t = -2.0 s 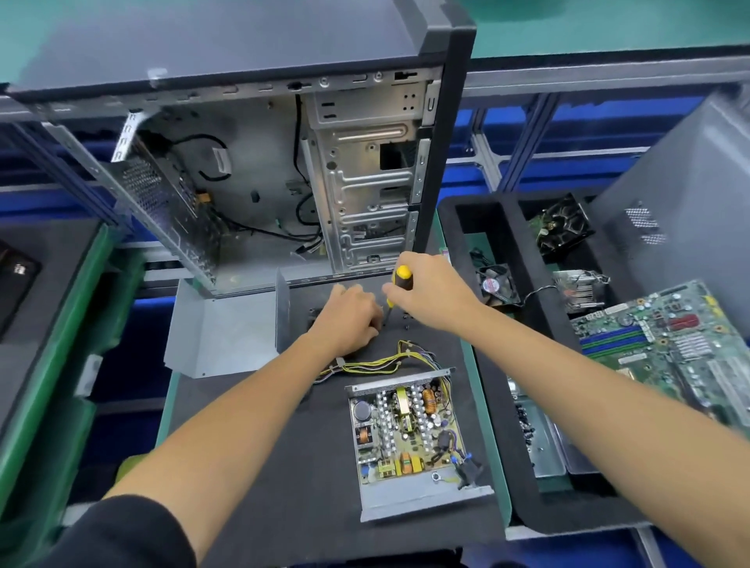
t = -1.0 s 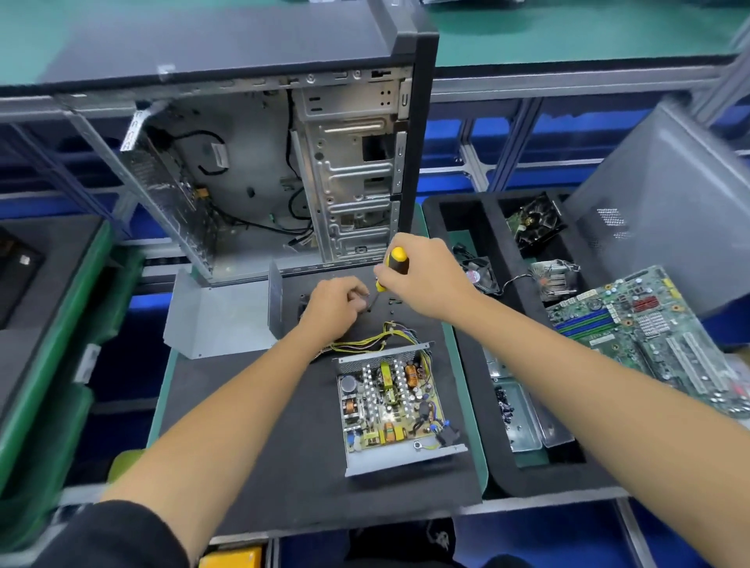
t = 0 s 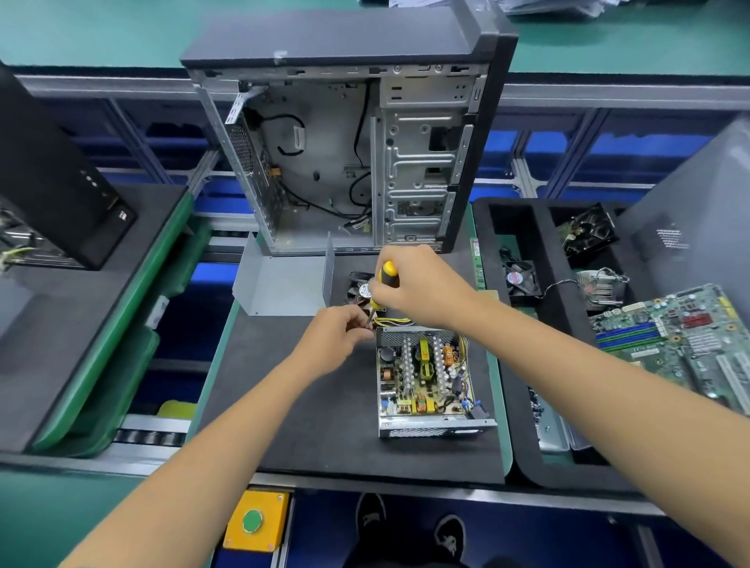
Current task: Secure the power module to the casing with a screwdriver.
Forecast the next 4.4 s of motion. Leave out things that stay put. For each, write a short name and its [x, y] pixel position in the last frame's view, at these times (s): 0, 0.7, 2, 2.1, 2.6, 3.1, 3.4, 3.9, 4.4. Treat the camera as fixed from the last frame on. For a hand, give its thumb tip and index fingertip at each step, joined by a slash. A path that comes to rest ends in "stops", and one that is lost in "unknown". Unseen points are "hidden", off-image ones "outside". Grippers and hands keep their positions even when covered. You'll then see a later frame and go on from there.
yellow and black screwdriver: [383, 287] [382, 293] [384, 313] [382, 313] [381, 318] [377, 320] [376, 319] [372, 326] [369, 319]
left hand: [369, 331]/[366, 332] [370, 343]/[371, 336] [370, 351]/[368, 350] [373, 352]/[371, 353] [376, 354]/[374, 353] [377, 352]/[372, 354] [376, 351]/[373, 352] [370, 351]/[369, 352] [377, 353]/[373, 353]
right hand: [371, 280]/[382, 282] [368, 285]/[389, 291] [371, 312]/[385, 308] [371, 312]/[384, 306] [368, 318]/[380, 310] [366, 318]/[377, 311] [372, 323]/[378, 313] [376, 331]/[374, 320] [369, 319]/[376, 309]

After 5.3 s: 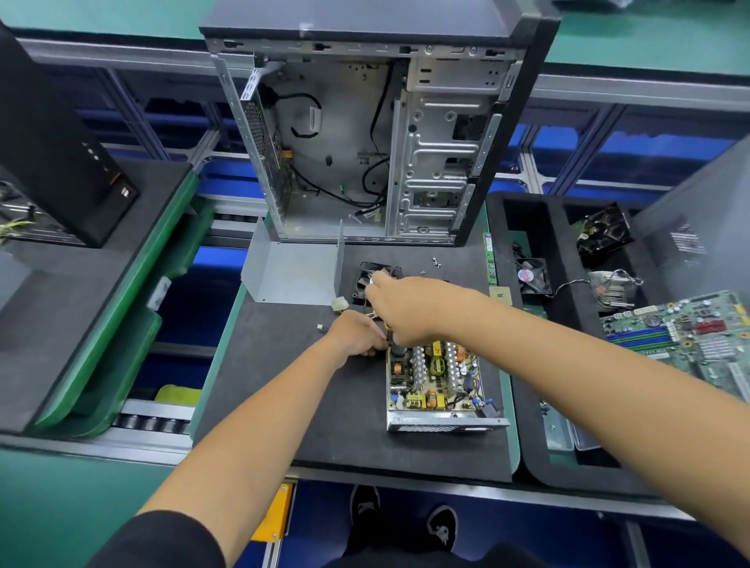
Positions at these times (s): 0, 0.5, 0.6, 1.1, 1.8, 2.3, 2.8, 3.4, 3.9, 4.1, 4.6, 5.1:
left hand: [373, 341]/[379, 342] [376, 343]/[378, 343] [381, 346]/[379, 343] [384, 352]/[381, 345] [385, 357]/[379, 345] [380, 347]/[384, 343] stops
right hand: [385, 321]/[380, 299] [380, 322]/[378, 300] [385, 319]/[382, 302] [384, 317]/[397, 310] [382, 321]/[385, 306] [378, 307]/[379, 298] [380, 313]/[380, 306] [388, 309]/[391, 302] [392, 308]/[396, 304] stops

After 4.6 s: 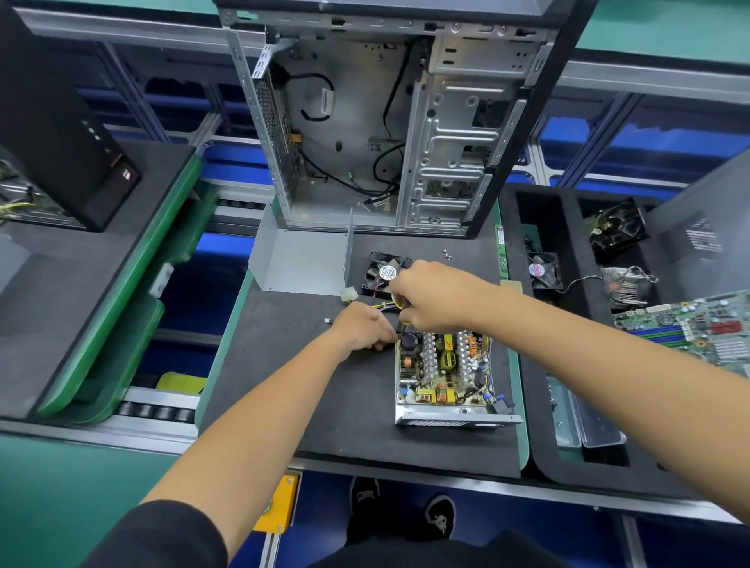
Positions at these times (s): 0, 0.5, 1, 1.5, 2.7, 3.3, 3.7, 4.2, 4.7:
yellow and black screwdriver: [400, 306] [400, 307] [398, 311] [399, 308] hidden hidden hidden hidden [449, 247]
right hand: [404, 307]/[408, 303] [402, 306]/[407, 302] [391, 311]/[404, 305] [399, 309]/[406, 303] [399, 312]/[397, 307] [387, 316]/[378, 286] [393, 303]/[393, 298] [395, 294]/[403, 290] [438, 236]/[450, 242]

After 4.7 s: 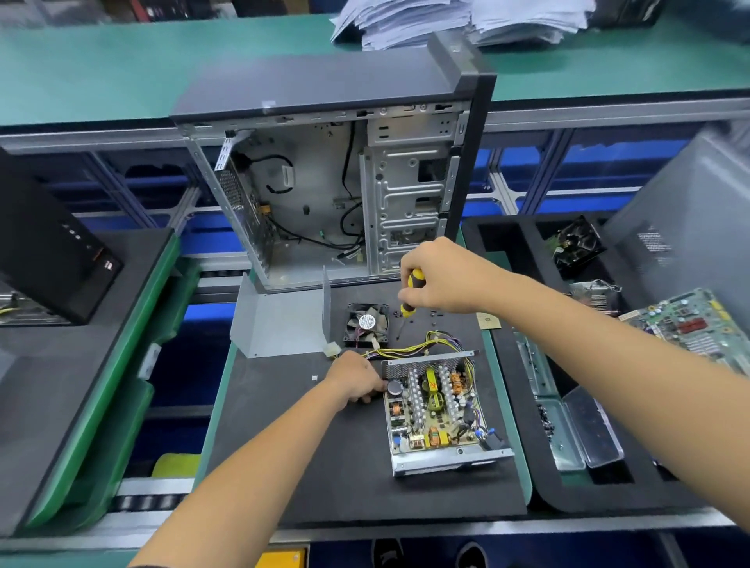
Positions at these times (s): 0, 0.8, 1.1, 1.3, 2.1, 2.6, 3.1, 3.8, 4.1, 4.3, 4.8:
yellow and black screwdriver: [411, 296] [455, 287] [453, 284] [447, 274] [452, 275] [468, 271] [481, 268] [492, 284] [508, 295] [521, 314] [529, 330]
yellow and black power cable bundle: [402, 349] [402, 349] [402, 349] [402, 349] [402, 349] [402, 349] [402, 349] [402, 349] [421, 351] [434, 353] [472, 358]
left hand: [380, 384]/[377, 387] [417, 309]/[412, 312] [419, 307]/[423, 308] [420, 304]/[431, 302] [429, 316]/[435, 314] [442, 318]/[457, 313] [449, 310]/[468, 301] [457, 326]/[467, 312] [472, 339]/[471, 336] [489, 367]/[478, 353] [487, 358]/[465, 348]
right hand: [400, 288]/[411, 291] [444, 276]/[463, 278] [445, 268]/[458, 273] [444, 257]/[454, 262] [446, 253]/[458, 261] [464, 243]/[481, 254] [486, 233]/[495, 244] [494, 251]/[503, 264] [508, 263]/[518, 275] [518, 284]/[534, 290] [527, 304]/[538, 308]

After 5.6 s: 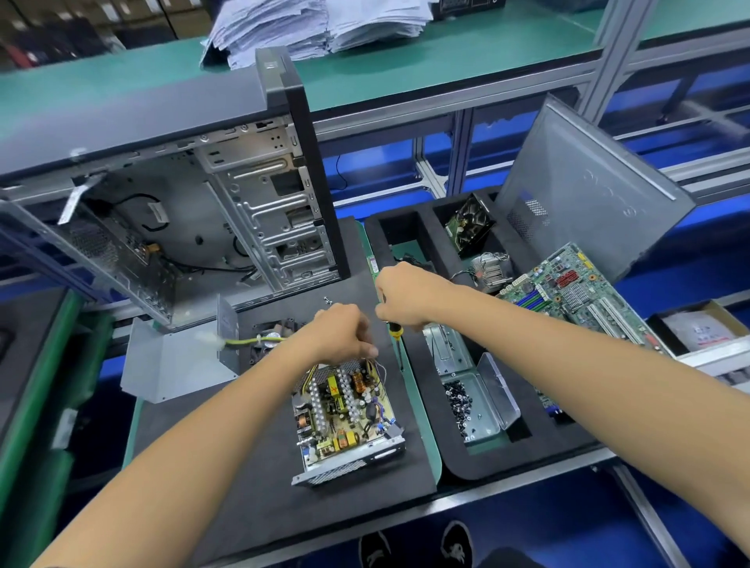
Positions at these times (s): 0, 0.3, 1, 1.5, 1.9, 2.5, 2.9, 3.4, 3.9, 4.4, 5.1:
yellow and black screwdriver: [395, 327] [379, 336] [368, 333] [368, 336] [366, 337] [369, 332] [394, 309] [393, 306] [389, 302] [388, 299] [383, 298]
yellow and black power cable bundle: [281, 341] [339, 374] [346, 374] [247, 386] [265, 382] stops
left hand: [379, 351]/[366, 348] [349, 375]/[335, 371] [358, 381]/[361, 362] [361, 417]/[356, 369] [356, 425]/[354, 369] [371, 387]/[360, 372] [384, 362]/[364, 347] [382, 351]/[380, 351] [376, 346]/[373, 347] [372, 345]/[370, 348] [369, 345]/[366, 349]
right hand: [390, 301]/[399, 305] [374, 306]/[383, 311] [366, 309]/[379, 313] [366, 312]/[379, 318] [358, 317]/[371, 320] [363, 314]/[378, 318] [384, 285]/[406, 287] [385, 278]/[401, 286] [386, 275]/[398, 283] [384, 271]/[397, 280] [380, 271]/[392, 286]

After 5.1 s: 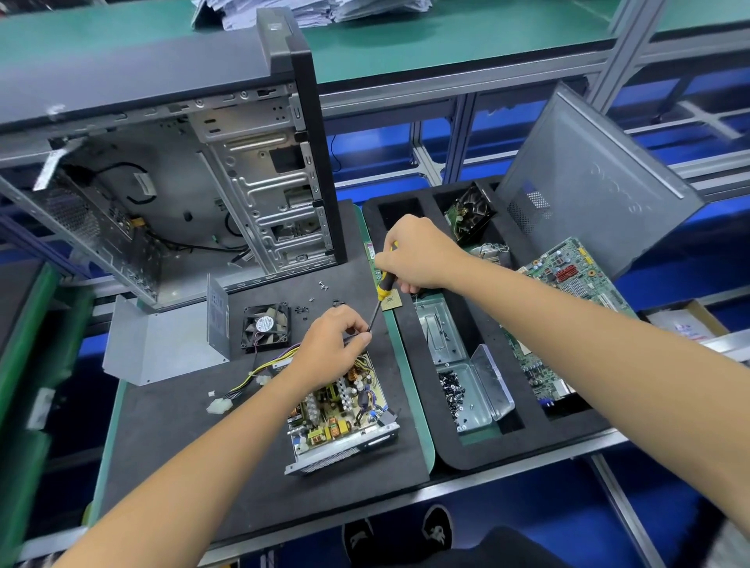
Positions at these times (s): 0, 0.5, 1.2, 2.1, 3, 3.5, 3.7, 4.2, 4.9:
yellow and black screwdriver: [384, 286] [385, 300] [372, 322] [358, 335] [360, 338] hidden hidden hidden hidden
left hand: [367, 334]/[363, 337] [360, 338]/[361, 321] [349, 344]/[351, 345] [349, 344]/[342, 348] [350, 343]/[351, 343] [350, 341]/[343, 347] [350, 342]/[350, 346] [348, 341]/[339, 350] [351, 341]/[342, 351]
right hand: [383, 258]/[394, 274] [385, 274]/[393, 283] [370, 306]/[379, 312] [351, 327]/[353, 320] [367, 320]/[366, 320] [364, 323]/[364, 323] [359, 313]/[365, 313] [360, 317]/[362, 322] [355, 330]/[354, 311]

